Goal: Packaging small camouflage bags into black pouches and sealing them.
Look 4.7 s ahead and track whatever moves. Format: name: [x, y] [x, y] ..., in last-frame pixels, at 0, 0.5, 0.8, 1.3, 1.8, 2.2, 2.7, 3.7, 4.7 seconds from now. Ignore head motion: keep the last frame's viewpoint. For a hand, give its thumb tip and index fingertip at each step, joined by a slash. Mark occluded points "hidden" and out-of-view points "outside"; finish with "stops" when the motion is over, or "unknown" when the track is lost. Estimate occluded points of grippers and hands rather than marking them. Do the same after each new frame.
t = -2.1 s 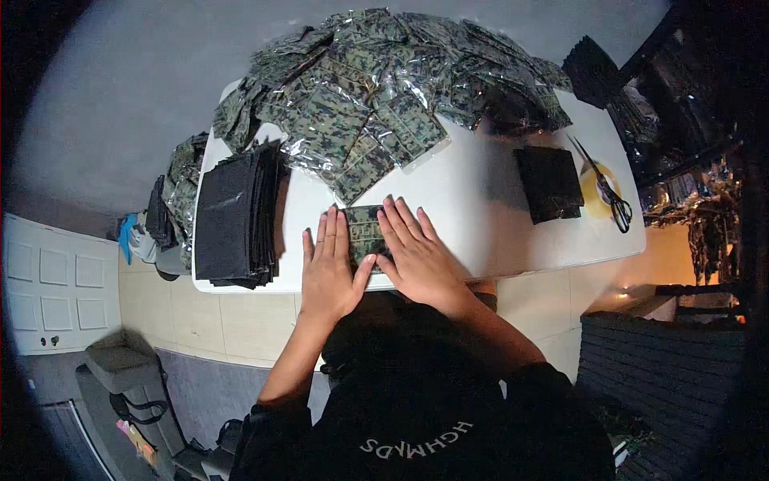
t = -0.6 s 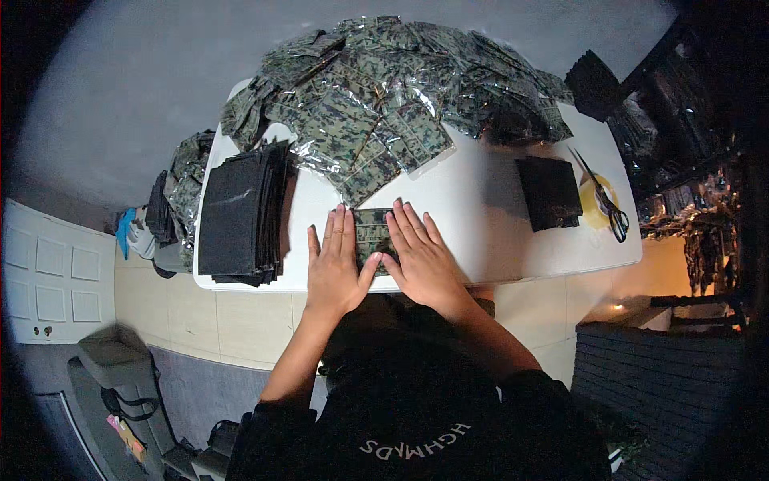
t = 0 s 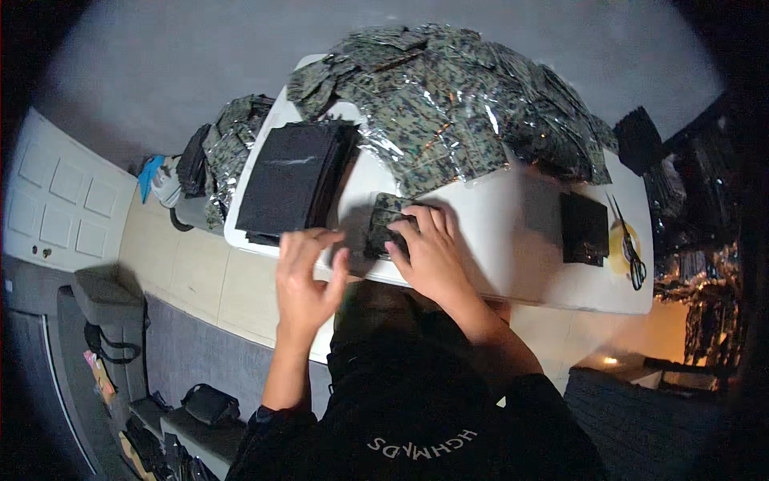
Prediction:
black plastic pouch: [286, 177] [286, 177] [286, 180] [404, 241] [468, 262] [479, 227] [495, 230] [497, 229] [505, 231]
left hand: [341, 252]/[338, 238] [300, 245]/[292, 230] [293, 239]/[290, 233] [386, 271]/[382, 255] [434, 228]/[442, 223] [461, 209]/[446, 217] [462, 213]/[458, 214] [452, 225]/[449, 219] [418, 246]/[426, 211]
right hand: [392, 247]/[395, 223] [322, 250]/[313, 222] [325, 252]/[320, 225] [415, 254]/[408, 229] [493, 257]/[480, 221] [488, 230]/[504, 203] [444, 244]/[469, 229] [459, 245]/[472, 228] [464, 229]/[476, 229]

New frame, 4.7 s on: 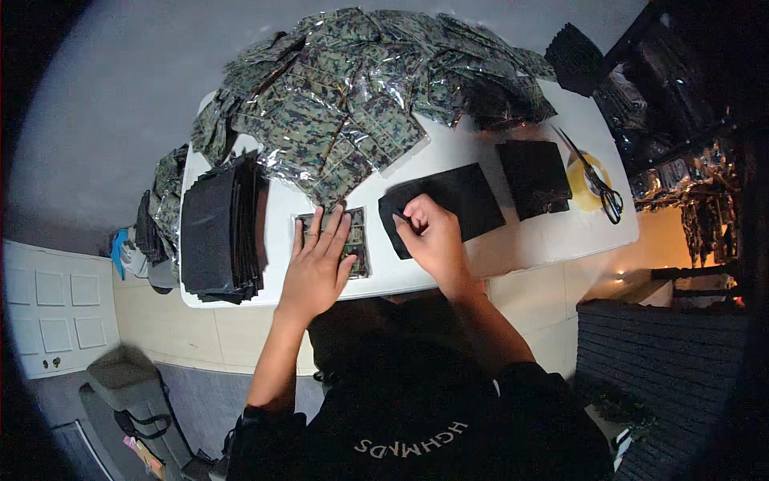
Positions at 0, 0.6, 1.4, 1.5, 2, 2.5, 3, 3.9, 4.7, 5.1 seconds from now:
small camouflage bag in clear wrap: [330, 243] [333, 244] [345, 250] [350, 252] [366, 260] [376, 260] [365, 255] [365, 244] [365, 247] [355, 222]
black plastic pouch: [442, 208] [445, 207] [442, 207] [440, 207] [439, 205] [439, 203] [435, 203] [422, 206] [413, 218] [408, 218]
left hand: [352, 255]/[349, 217] [358, 258]/[356, 217] [331, 220]/[322, 217] [336, 220]/[328, 215] [355, 229]/[357, 219] [369, 230]/[371, 219] [345, 240]/[331, 221] [359, 235]/[337, 194] [338, 249]/[331, 241] [384, 258]/[361, 252]
right hand: [396, 220]/[408, 217] [401, 213]/[412, 212] [395, 217]/[407, 213] [393, 220]/[404, 215] [392, 223]/[400, 214] [390, 221]/[399, 214] [391, 234]/[398, 229] [379, 239]/[386, 235] [386, 211]/[387, 189] [374, 217]/[363, 200]

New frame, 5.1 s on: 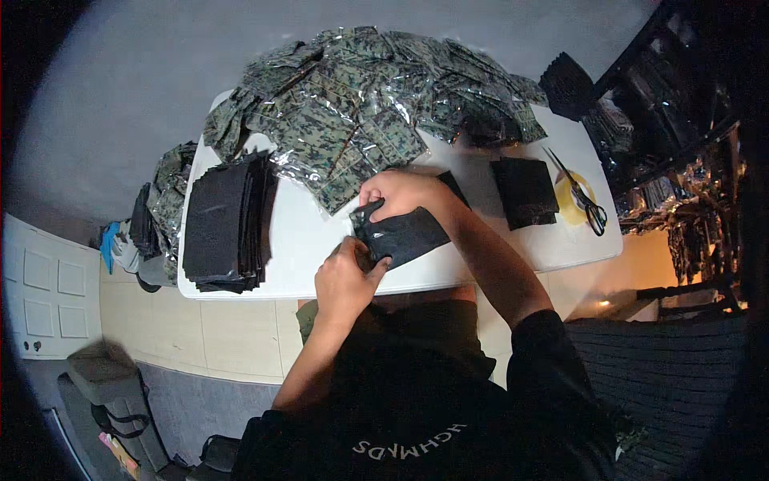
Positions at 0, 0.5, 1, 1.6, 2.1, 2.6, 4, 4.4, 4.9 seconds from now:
small camouflage bag in clear wrap: [358, 224] [372, 197] [396, 153] hidden hidden hidden hidden hidden hidden
black plastic pouch: [406, 225] [401, 207] [394, 203] [389, 184] [376, 178] [379, 176] [396, 172] [406, 172] [409, 179]
left hand: [383, 259]/[361, 253] [356, 216]/[343, 185] [347, 166]/[347, 160] [345, 166]/[338, 161] [335, 173]/[320, 154] [343, 164]/[337, 163] [339, 127]/[340, 130] [370, 185]/[368, 175] [352, 182]/[362, 177]
right hand: [374, 223]/[364, 207] [393, 173]/[392, 145] [435, 173]/[434, 156] [439, 172]/[444, 164] [393, 164]/[411, 152] [405, 168]/[412, 172] [440, 168]/[438, 168] [447, 164]/[446, 176] [454, 165]/[452, 175]

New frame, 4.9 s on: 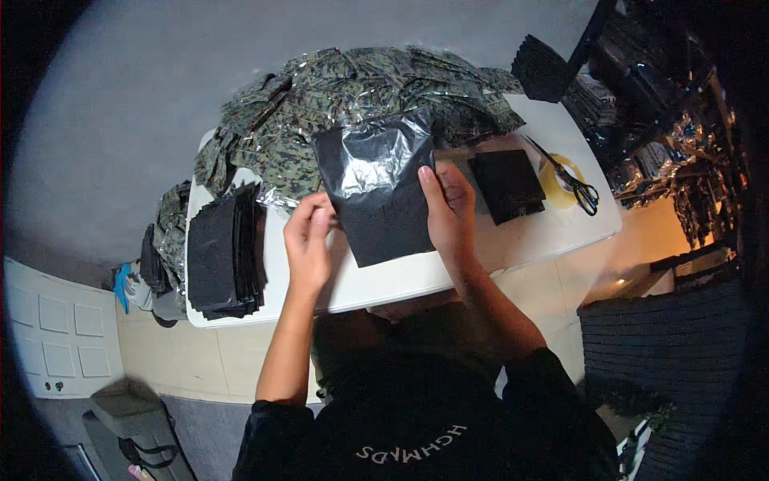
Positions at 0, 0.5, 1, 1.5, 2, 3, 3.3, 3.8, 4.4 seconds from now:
black plastic pouch: [380, 192] [369, 191] [379, 187] [375, 210] [385, 239] [384, 235] stops
left hand: [323, 204]/[334, 197] [330, 177]/[335, 195] [331, 188]/[325, 189] [320, 183]/[319, 188] [372, 267]/[370, 244] [409, 279]/[383, 234] unknown
right hand: [419, 171]/[419, 182] [405, 196]/[415, 209] [406, 165]/[408, 158] [406, 173]/[420, 186] [401, 257]/[404, 219] [390, 270]/[392, 231] [390, 271]/[393, 232] [393, 269]/[407, 223] [410, 212]/[424, 185]

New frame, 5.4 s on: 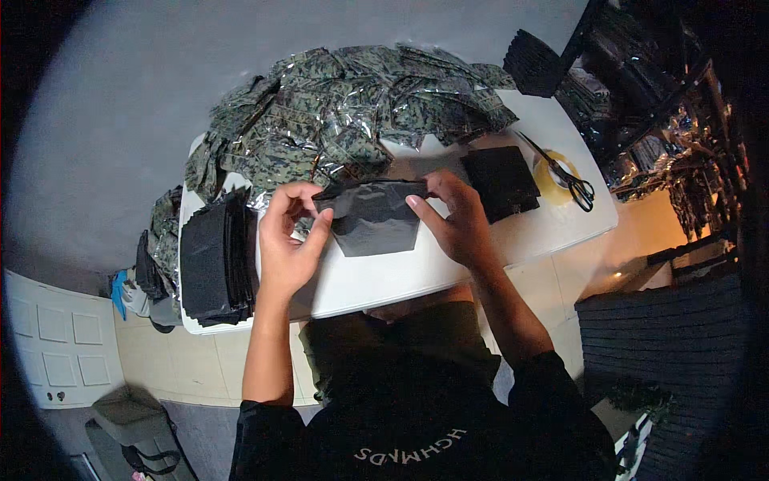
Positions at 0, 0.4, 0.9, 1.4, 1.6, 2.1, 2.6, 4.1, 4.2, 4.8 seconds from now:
black plastic pouch: [374, 214] [376, 214] [376, 213] [369, 205] [369, 205] [364, 189] [360, 191] [398, 177] [397, 176] [354, 172]
left hand: [328, 210]/[319, 196] [338, 207]/[333, 184] [329, 201]/[321, 192] [344, 238]/[336, 239] [345, 241]/[335, 246] [336, 202]/[340, 192] [326, 202]/[333, 198] [348, 254]/[348, 253] [341, 250]/[340, 247] [323, 191]/[331, 196]
right hand: [412, 197]/[427, 196] [414, 200]/[419, 192] [415, 197]/[418, 189] [405, 185]/[414, 186] [408, 180]/[418, 183] [409, 181]/[416, 172] [421, 186]/[419, 196] [425, 146]/[417, 155] [420, 151]/[415, 159] [394, 203]/[405, 216]

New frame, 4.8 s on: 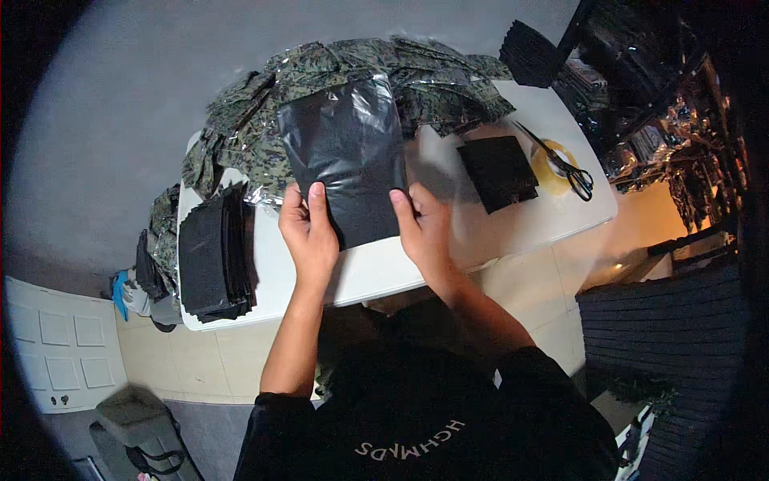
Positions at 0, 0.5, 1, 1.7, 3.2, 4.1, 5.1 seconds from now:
black plastic pouch: [350, 165] [359, 175] [345, 170] [361, 184] [376, 225] stops
left hand: [318, 183]/[327, 189] [317, 190]/[324, 190] [303, 176]/[300, 176] [312, 173]/[316, 171] [382, 274]/[366, 234] [420, 272]/[386, 222] [415, 271]/[380, 217]
right hand: [391, 195]/[402, 207] [396, 159]/[404, 154] [395, 171]/[408, 165] [398, 170]/[406, 158] [391, 265]/[394, 225] [395, 246]/[395, 204] [387, 254]/[387, 217]

